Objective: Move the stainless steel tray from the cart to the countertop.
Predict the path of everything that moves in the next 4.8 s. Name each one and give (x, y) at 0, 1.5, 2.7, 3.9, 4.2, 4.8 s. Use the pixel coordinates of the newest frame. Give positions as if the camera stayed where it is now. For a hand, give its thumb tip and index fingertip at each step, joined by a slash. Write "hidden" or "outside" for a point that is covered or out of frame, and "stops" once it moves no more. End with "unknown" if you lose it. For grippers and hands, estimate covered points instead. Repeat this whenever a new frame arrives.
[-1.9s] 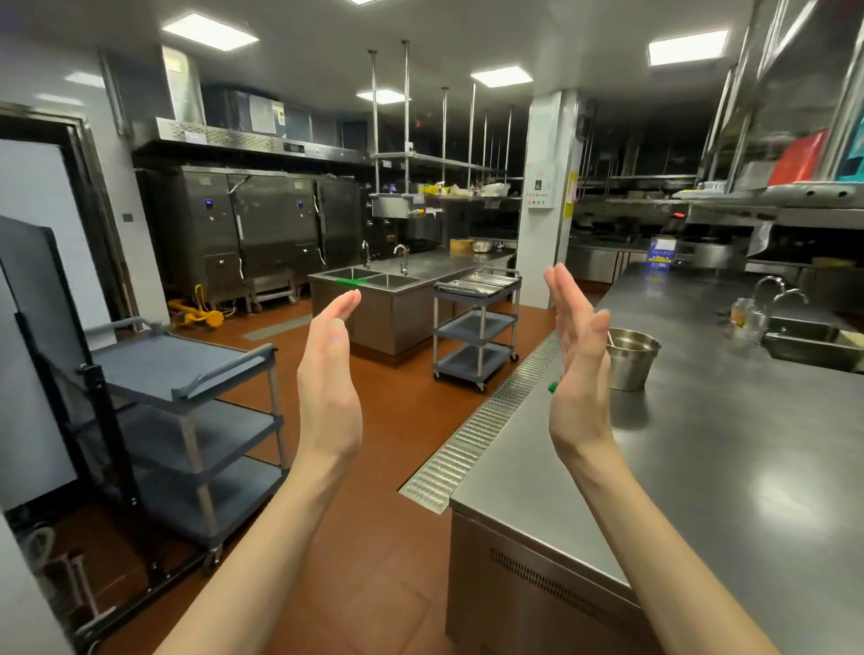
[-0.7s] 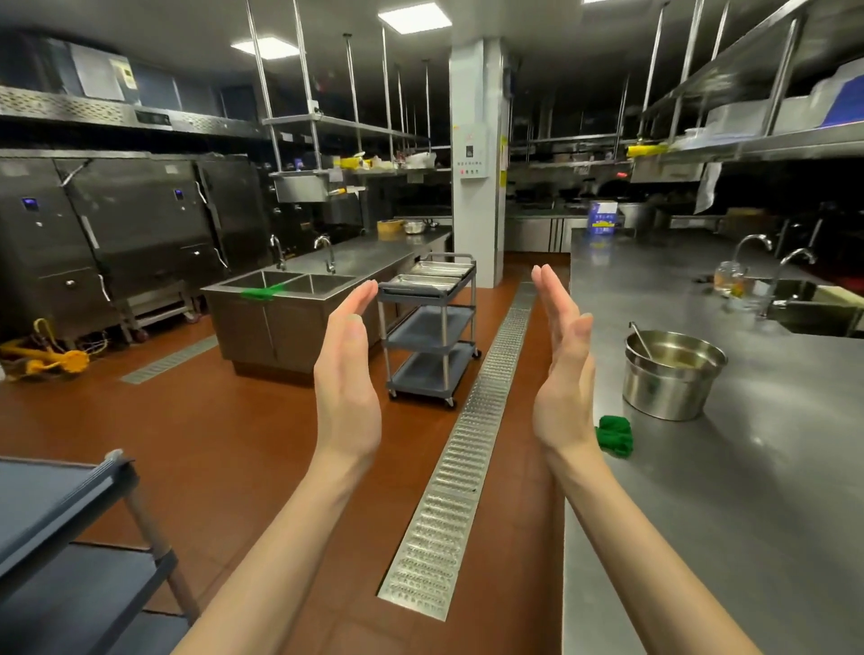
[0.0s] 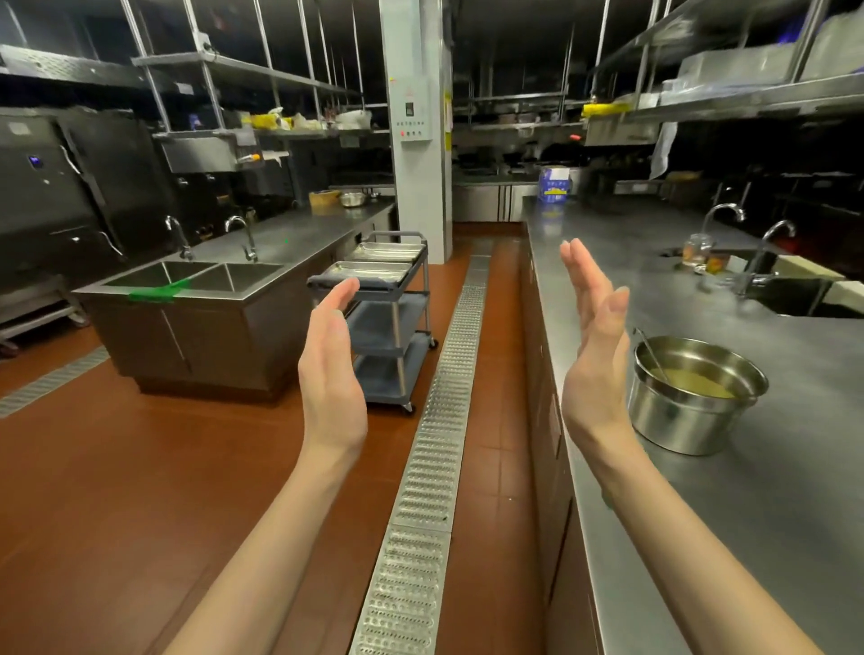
left hand: (336, 315)/(353, 280) (456, 190)/(461, 183) (467, 173)/(469, 168) (398, 186)/(393, 185) (385, 193)/(377, 192) (379, 231)/(372, 233)
right hand: (617, 290)/(574, 249) (532, 177)/(525, 170) (513, 160)/(508, 158) (427, 173)/(417, 172) (405, 186)/(395, 186) (389, 220)/(381, 223)

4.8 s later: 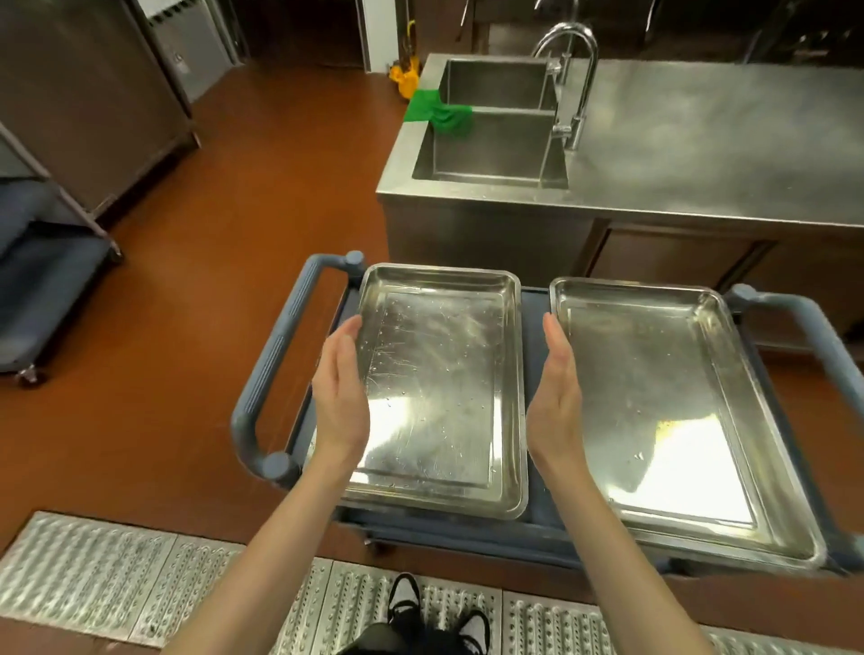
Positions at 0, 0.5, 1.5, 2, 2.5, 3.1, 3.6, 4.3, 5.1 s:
stainless steel tray: (432, 384) (431, 387) (429, 385) (469, 338) (623, 386) outside hidden hidden hidden
left hand: (348, 338)/(362, 316) (337, 419)/(327, 395) (330, 411)/(318, 409) (366, 350)/(355, 352) (494, 352)/(486, 357) (821, 624)/(794, 614) outside unknown
right hand: (558, 346)/(550, 314) (507, 424)/(516, 411) (519, 425)/(523, 421) (571, 393)/(569, 396) (748, 508)/(736, 515) outside unknown

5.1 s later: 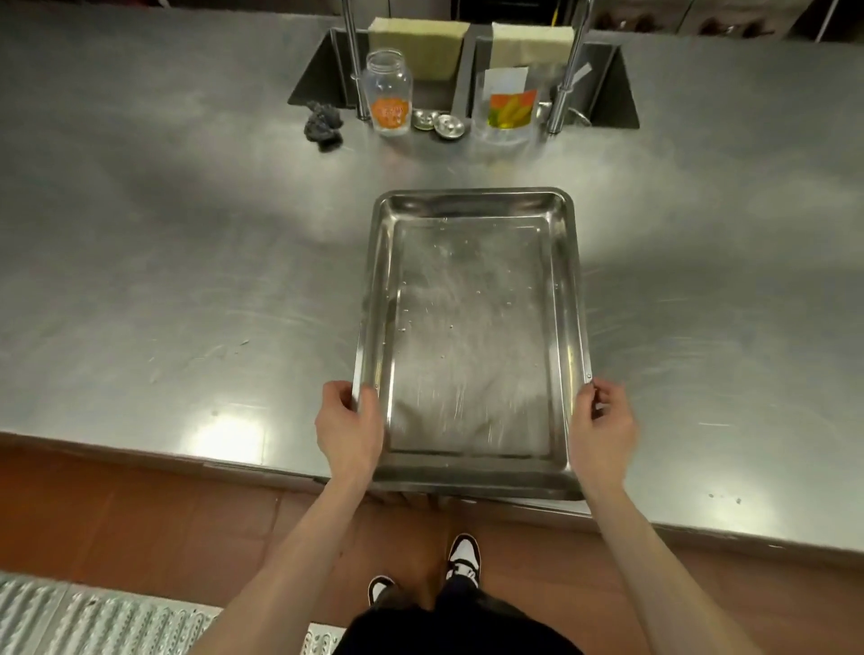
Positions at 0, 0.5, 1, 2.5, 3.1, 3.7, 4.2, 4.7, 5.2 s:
stainless steel tray: (473, 338) (476, 355) (476, 361) (447, 383) (447, 383) hidden hidden hidden hidden
left hand: (362, 388)/(360, 393) (374, 393)/(372, 397) (379, 396)/(376, 399) (147, 252)/(155, 210) outside unknown
right hand: (592, 388)/(589, 383) (584, 405)/(581, 400) (577, 412)/(576, 409) (472, 194)/(457, 152) outside unknown

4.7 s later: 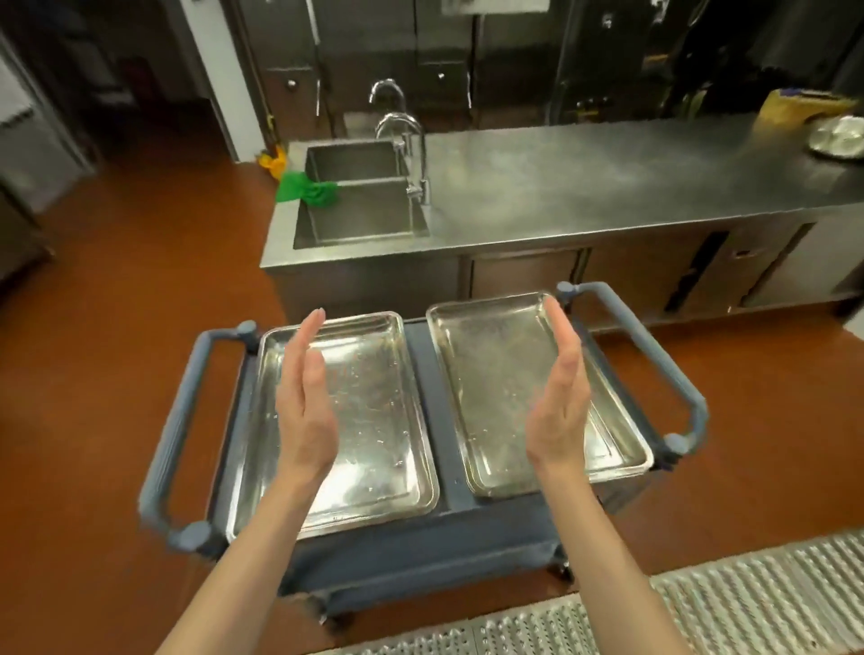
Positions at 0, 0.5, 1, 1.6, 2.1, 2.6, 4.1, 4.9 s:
stainless steel tray: (340, 421) (340, 421) (340, 421) (324, 422) (327, 431) (338, 390) outside outside
left hand: (316, 351)/(323, 315) (249, 407)/(247, 378) (233, 447)/(232, 430) (236, 452)/(226, 444) (245, 448)/(226, 456) (246, 407)/(246, 414) (740, 551)/(727, 540) outside
right hand: (566, 348)/(550, 307) (455, 350)/(439, 325) (415, 398)/(412, 383) (399, 420)/(416, 408) (403, 418)/(414, 416) (433, 393)/(435, 392) outside unknown

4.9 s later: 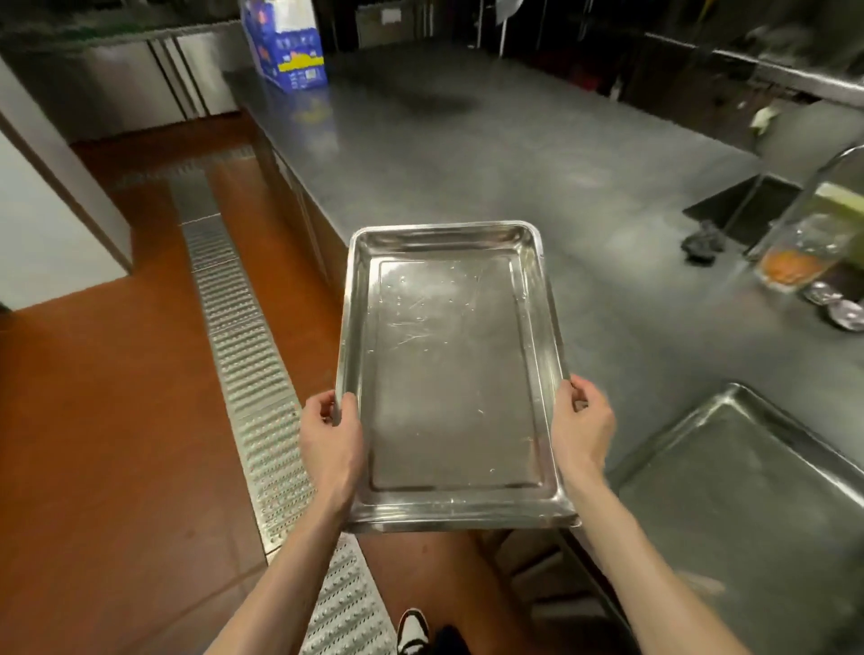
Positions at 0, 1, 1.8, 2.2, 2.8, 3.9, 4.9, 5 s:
stainless steel tray: (452, 373) (770, 496) (781, 540) (764, 542) (762, 545) (788, 535) hidden hidden
left hand: (347, 395)/(344, 392) (639, 416)/(631, 421) (663, 457)/(659, 455) (650, 462)/(649, 469) (634, 464)/(636, 456) (575, 311)/(582, 295) (163, 391)/(148, 357) (79, 450)/(63, 412)
right hand: (566, 385)/(566, 378) outside outside outside outside (863, 407)/(852, 370) (355, 262)/(317, 241) (291, 286)/(250, 268)

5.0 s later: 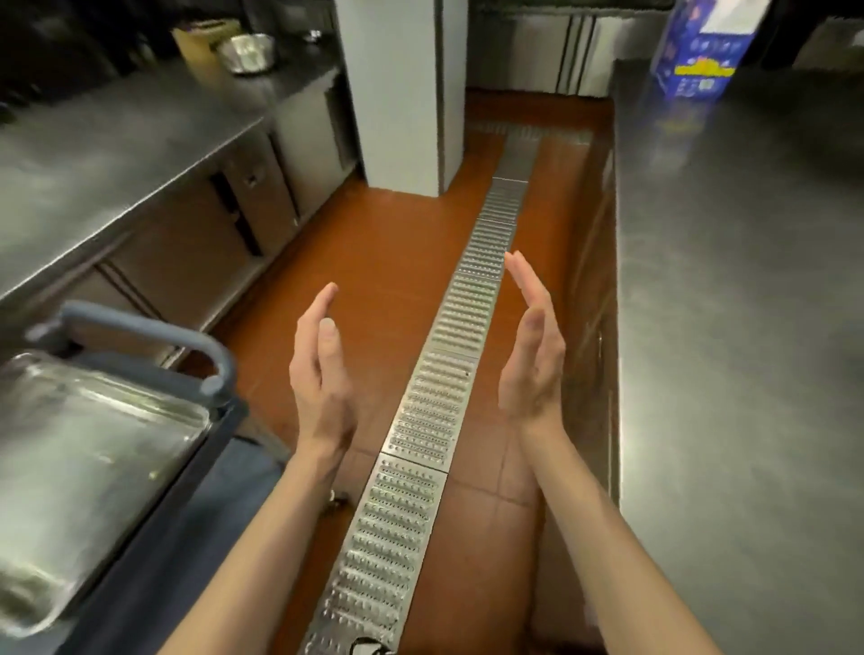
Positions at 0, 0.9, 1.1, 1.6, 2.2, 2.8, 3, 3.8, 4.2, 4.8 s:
stainless steel tray: (74, 479) (74, 479) (74, 479) (74, 479) (89, 485) (92, 484) (93, 484) (61, 427) (122, 362) (283, 318)
left hand: (326, 321)/(335, 288) outside outside outside outside outside outside outside outside (115, 358)/(119, 367)
right hand: (533, 300)/(510, 259) (82, 325)/(65, 307) (63, 333)/(48, 324) (100, 361)/(95, 361) (143, 401)/(141, 391) (145, 403)/(152, 389) (147, 396)/(149, 387) (108, 335)/(111, 349) (185, 316)/(180, 319) (351, 321)/(344, 321)

